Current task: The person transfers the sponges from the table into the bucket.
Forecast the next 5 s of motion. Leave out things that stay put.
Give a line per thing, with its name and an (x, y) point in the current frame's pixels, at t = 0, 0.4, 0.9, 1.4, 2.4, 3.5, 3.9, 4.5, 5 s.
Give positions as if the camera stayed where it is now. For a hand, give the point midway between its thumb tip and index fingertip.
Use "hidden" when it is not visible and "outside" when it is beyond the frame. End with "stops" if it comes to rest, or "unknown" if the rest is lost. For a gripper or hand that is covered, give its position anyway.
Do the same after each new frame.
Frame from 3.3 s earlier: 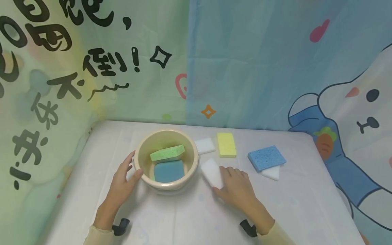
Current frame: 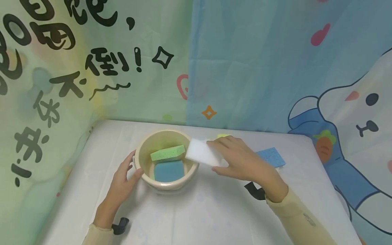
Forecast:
white sponge: (203, 153) (186, 154) (167, 160) (166, 166) (171, 169) stops
right hand: (222, 153) (206, 154) (189, 158) (186, 162) (202, 155) (260, 161) (279, 165) (279, 174) (281, 173)

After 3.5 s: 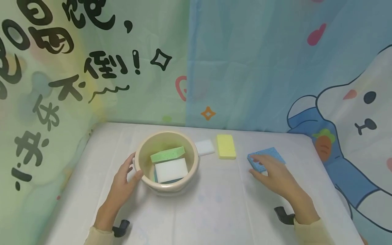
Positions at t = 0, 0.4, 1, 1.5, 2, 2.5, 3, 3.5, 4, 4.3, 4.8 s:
white sponge: (271, 174) (271, 174) (271, 173) (273, 171) (277, 167) (281, 164) (266, 156) (244, 149) (224, 144) (210, 143) (190, 145)
blue sponge: (267, 157) (267, 157) (267, 157) (264, 159) (263, 160) (262, 164) (260, 160) stops
right hand: (260, 161) (279, 164) (279, 173) (281, 172) (287, 171) (293, 169) (281, 159) (263, 151) (244, 147) (233, 144) (212, 145)

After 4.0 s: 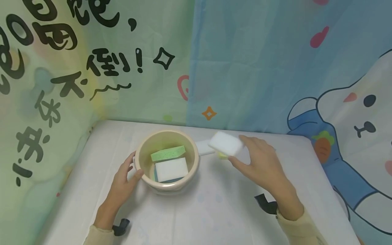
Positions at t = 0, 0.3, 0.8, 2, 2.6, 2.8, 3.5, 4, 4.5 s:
white sponge: (226, 144) (213, 142) (192, 144) (152, 164) (153, 165) (152, 165) (153, 168) stops
right hand: (245, 147) (234, 144) (213, 144) (165, 156) (166, 151) (167, 154) (168, 157) (189, 144) (214, 133)

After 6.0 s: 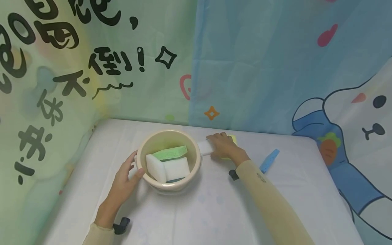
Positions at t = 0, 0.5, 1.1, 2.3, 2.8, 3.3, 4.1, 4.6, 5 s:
white sponge: (206, 147) (206, 147) (207, 142) (208, 131) (188, 134) (167, 144) (166, 147) stops
right hand: (221, 144) (221, 145) (225, 141) (227, 134) (209, 136) (190, 143) (188, 141) (195, 136) (208, 134)

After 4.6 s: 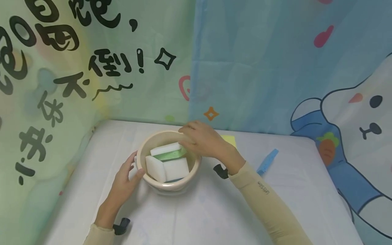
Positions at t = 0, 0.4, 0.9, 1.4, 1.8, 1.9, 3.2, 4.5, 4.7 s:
right hand: (194, 137) (207, 134) (232, 138) (252, 145) (249, 149) (248, 149) (239, 156) (243, 146) (243, 144)

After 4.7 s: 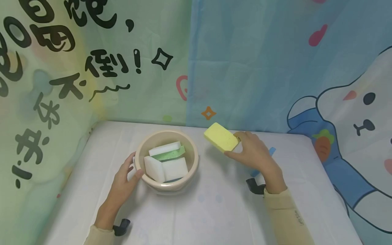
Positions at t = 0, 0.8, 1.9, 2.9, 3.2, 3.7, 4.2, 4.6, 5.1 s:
yellow sponge: (221, 138) (200, 146) (174, 162) stops
right hand: (241, 143) (224, 148) (199, 155) (196, 153) (198, 152) (200, 149) (220, 147) (246, 150) (261, 160)

